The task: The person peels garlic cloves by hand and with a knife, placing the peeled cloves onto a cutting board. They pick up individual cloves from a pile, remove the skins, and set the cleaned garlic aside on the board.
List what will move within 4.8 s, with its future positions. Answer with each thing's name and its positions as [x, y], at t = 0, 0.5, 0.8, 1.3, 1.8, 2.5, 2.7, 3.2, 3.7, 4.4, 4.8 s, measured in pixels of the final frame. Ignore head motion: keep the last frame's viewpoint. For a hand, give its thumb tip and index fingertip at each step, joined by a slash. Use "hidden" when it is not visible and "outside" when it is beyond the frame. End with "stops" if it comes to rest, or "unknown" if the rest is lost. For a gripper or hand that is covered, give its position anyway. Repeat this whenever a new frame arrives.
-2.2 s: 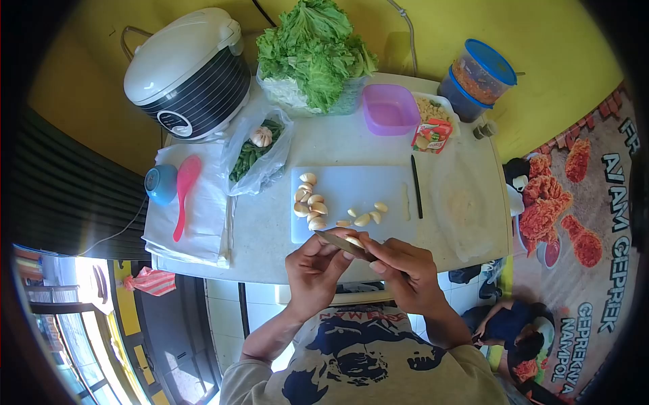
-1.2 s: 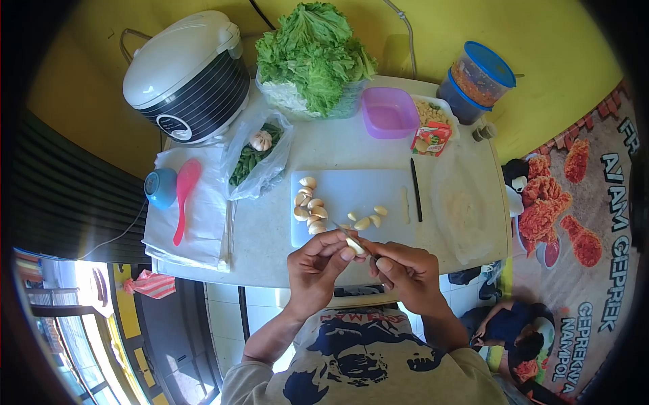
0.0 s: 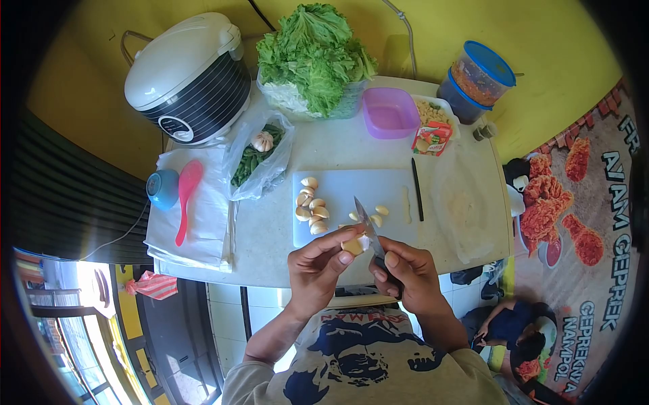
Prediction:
kitchen knife with black handle: [376, 244] [360, 261] [357, 262] [356, 264] [371, 256] [382, 247] [367, 266] [375, 246] [376, 243] [368, 245] [382, 242]
left hand: [350, 256]/[352, 233] [353, 262]/[349, 245] [350, 264]/[340, 233] [348, 264]/[336, 221] [355, 266]/[346, 229] [346, 252]/[348, 239] [347, 252]/[341, 235] [360, 258]/[349, 252] [358, 257]/[352, 246] [355, 251]/[347, 246] [349, 248]/[349, 226]
right hand: [389, 255]/[368, 235] [375, 275]/[364, 243] [381, 277]/[366, 246] [382, 277]/[364, 253] [387, 270]/[367, 248] [397, 261]/[374, 236] [385, 270]/[382, 231] [382, 261]/[370, 236] [394, 252]/[364, 236] [380, 257]/[368, 235] [397, 250]/[368, 236]

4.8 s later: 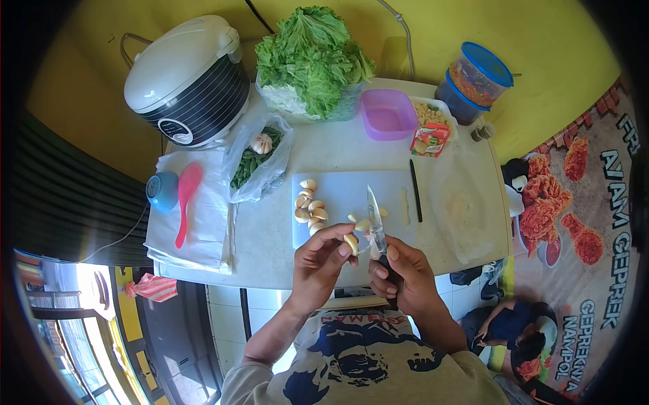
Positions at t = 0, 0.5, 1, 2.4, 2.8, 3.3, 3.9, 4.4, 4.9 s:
kitchen knife with black handle: [380, 243] [479, 198] [473, 224] [346, 224] [360, 206] [357, 244] [357, 265] [352, 269] [356, 263]
garlic clove: [351, 243] [348, 242] [358, 244] hidden hidden [374, 195] stops
slim garlic clove: [344, 228] [344, 228] [344, 228] [335, 233] [331, 230] [337, 233] [352, 249] [352, 256] [351, 249]
left hand: [348, 249]/[348, 227] [341, 245]/[343, 235] [353, 245]/[350, 237] [333, 242]/[335, 235] [334, 239]/[330, 228] [338, 237]/[345, 218] [337, 245]/[351, 241] [338, 250]/[357, 252] [344, 258]/[359, 255]
right hand: [395, 250]/[366, 237] [487, 209]/[488, 200] [466, 219]/[466, 211] [365, 234]/[357, 220] [373, 216]/[370, 204] [372, 256]/[364, 228] [366, 278]/[364, 245] [369, 277]/[359, 254] [366, 273]/[358, 250]

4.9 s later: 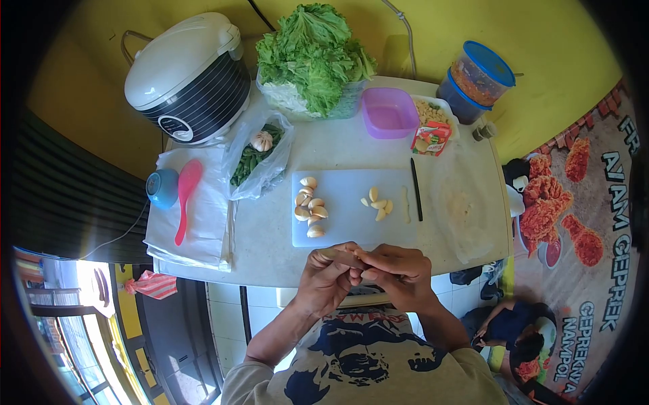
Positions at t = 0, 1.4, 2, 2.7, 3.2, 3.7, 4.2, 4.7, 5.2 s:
kitchen knife with black handle: [355, 262] [481, 202] [372, 256] [369, 258] [369, 267] [366, 264] [371, 257] [364, 261] [365, 271]
slim garlic clove: [351, 248] [350, 235] [370, 250] [361, 260] [354, 247] [352, 253] [351, 252] [356, 255] [353, 259]
left hand: [344, 256]/[358, 254] [341, 239]/[351, 221] [366, 259]/[368, 242] [361, 263]/[365, 250] [348, 256]/[349, 242] [347, 258]/[353, 246] [351, 260]/[351, 238] [355, 267]/[355, 249] [353, 268]/[352, 252]
right hand: [366, 272]/[358, 249] [485, 216]/[492, 200] [390, 272]/[385, 242] [382, 275]/[373, 248] [380, 276]/[373, 242] [377, 279]/[366, 250] [381, 275]/[368, 248] [378, 278]/[365, 249] [372, 284]/[360, 254]

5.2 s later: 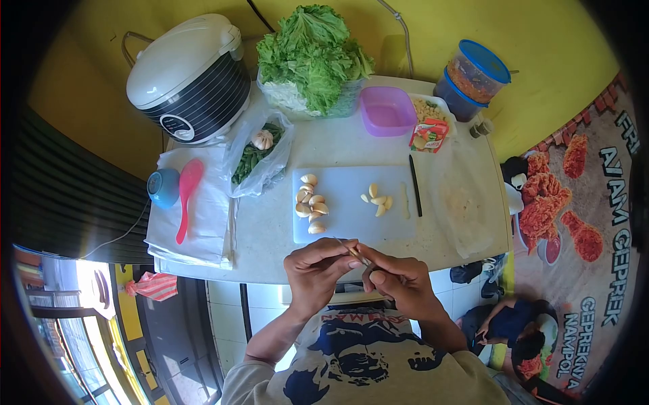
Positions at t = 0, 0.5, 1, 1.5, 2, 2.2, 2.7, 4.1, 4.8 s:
kitchen knife with black handle: [367, 263] [366, 254] [377, 237] [370, 238] [369, 242] [370, 238] [446, 202] [477, 188] [408, 208]
slim garlic clove: [355, 252] [355, 249] [351, 239] [356, 232] [357, 229] [357, 231] [364, 233] [368, 209] [368, 209]
plump garlic clove: [316, 227] [316, 227] [316, 227] [316, 227] [316, 227] [316, 227] [316, 227] [316, 227] [341, 234]
left hand: [355, 261]/[353, 245] [358, 258]/[356, 242] [343, 244]/[346, 229] [346, 236]/[348, 219] [346, 235]/[352, 218] [347, 234]/[354, 216] [357, 233]/[366, 222] [318, 235]/[306, 222] [339, 241]/[345, 223]
right hand: [374, 276]/[361, 246] [382, 265]/[361, 242] [389, 250]/[365, 228] [384, 255]/[372, 230] [380, 258]/[369, 231] [383, 255]/[368, 233] [448, 223]/[440, 199] [482, 204]/[486, 181] [413, 226]/[418, 203]

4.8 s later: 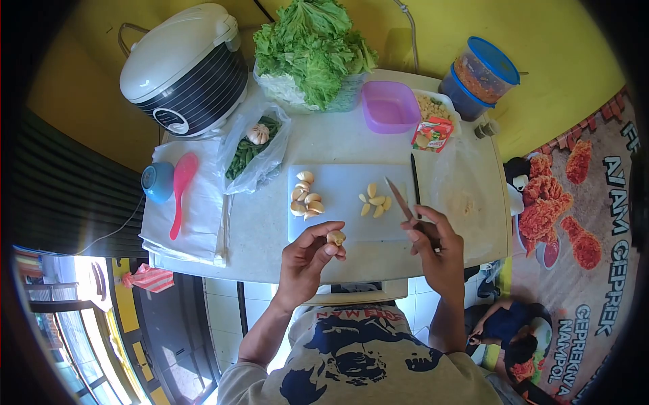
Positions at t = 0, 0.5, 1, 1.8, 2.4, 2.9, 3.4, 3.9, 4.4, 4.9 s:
kitchen knife with black handle: [408, 213] [350, 265] [355, 263] [369, 252] [363, 257] [368, 251] [367, 245] [481, 198] [461, 228] [367, 258]
plump garlic clove: [336, 238] [350, 249] [354, 249] [357, 251] [352, 248] [348, 245] [368, 245] [377, 242] [370, 235] [369, 239]
left hand: [334, 246]/[341, 226] [349, 258]/[356, 241] [350, 261]/[362, 251] [355, 259]/[356, 234] [347, 252]/[359, 235] [342, 250]/[355, 232] [355, 243]/[370, 227] [366, 246]/[379, 223] [359, 242]/[369, 214] [356, 254]/[368, 221]
right hand: [412, 231]/[418, 208] [372, 278]/[364, 243] [375, 275]/[366, 244] [386, 269]/[367, 248] [376, 270]/[361, 247] [379, 268]/[374, 237] [379, 266]/[371, 239] [482, 211]/[483, 196] [450, 232]/[460, 201] [382, 271]/[376, 241]

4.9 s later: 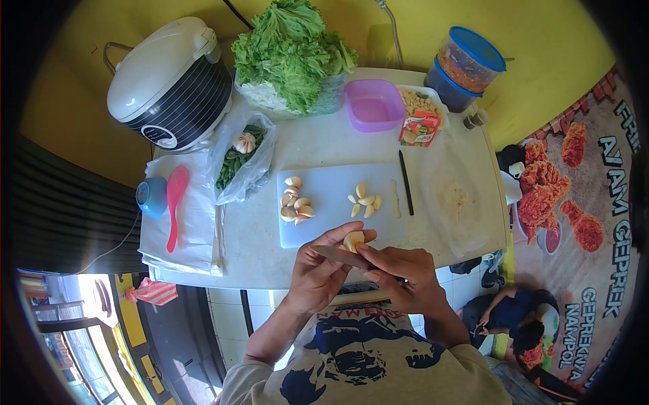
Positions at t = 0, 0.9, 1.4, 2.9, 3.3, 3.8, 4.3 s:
kitchen knife with black handle: [355, 260] [374, 246] [354, 264] [352, 252] [360, 243] [358, 250] [354, 249]
plump garlic clove: [354, 241] [350, 250] [352, 246] [347, 250] [351, 249] [347, 245] [341, 247]
left hand: [343, 256]/[354, 222] [337, 255]/[353, 226] [350, 265]/[349, 231] [345, 261]/[345, 241] [341, 259]/[346, 234] [338, 251]/[346, 230] [347, 254]/[350, 229]
right hand: [371, 272]/[362, 243] [387, 263]/[367, 239] [369, 277]/[365, 232] [361, 270]/[352, 239] [377, 260]/[352, 240] [367, 264]/[353, 239] [365, 263]/[351, 241]

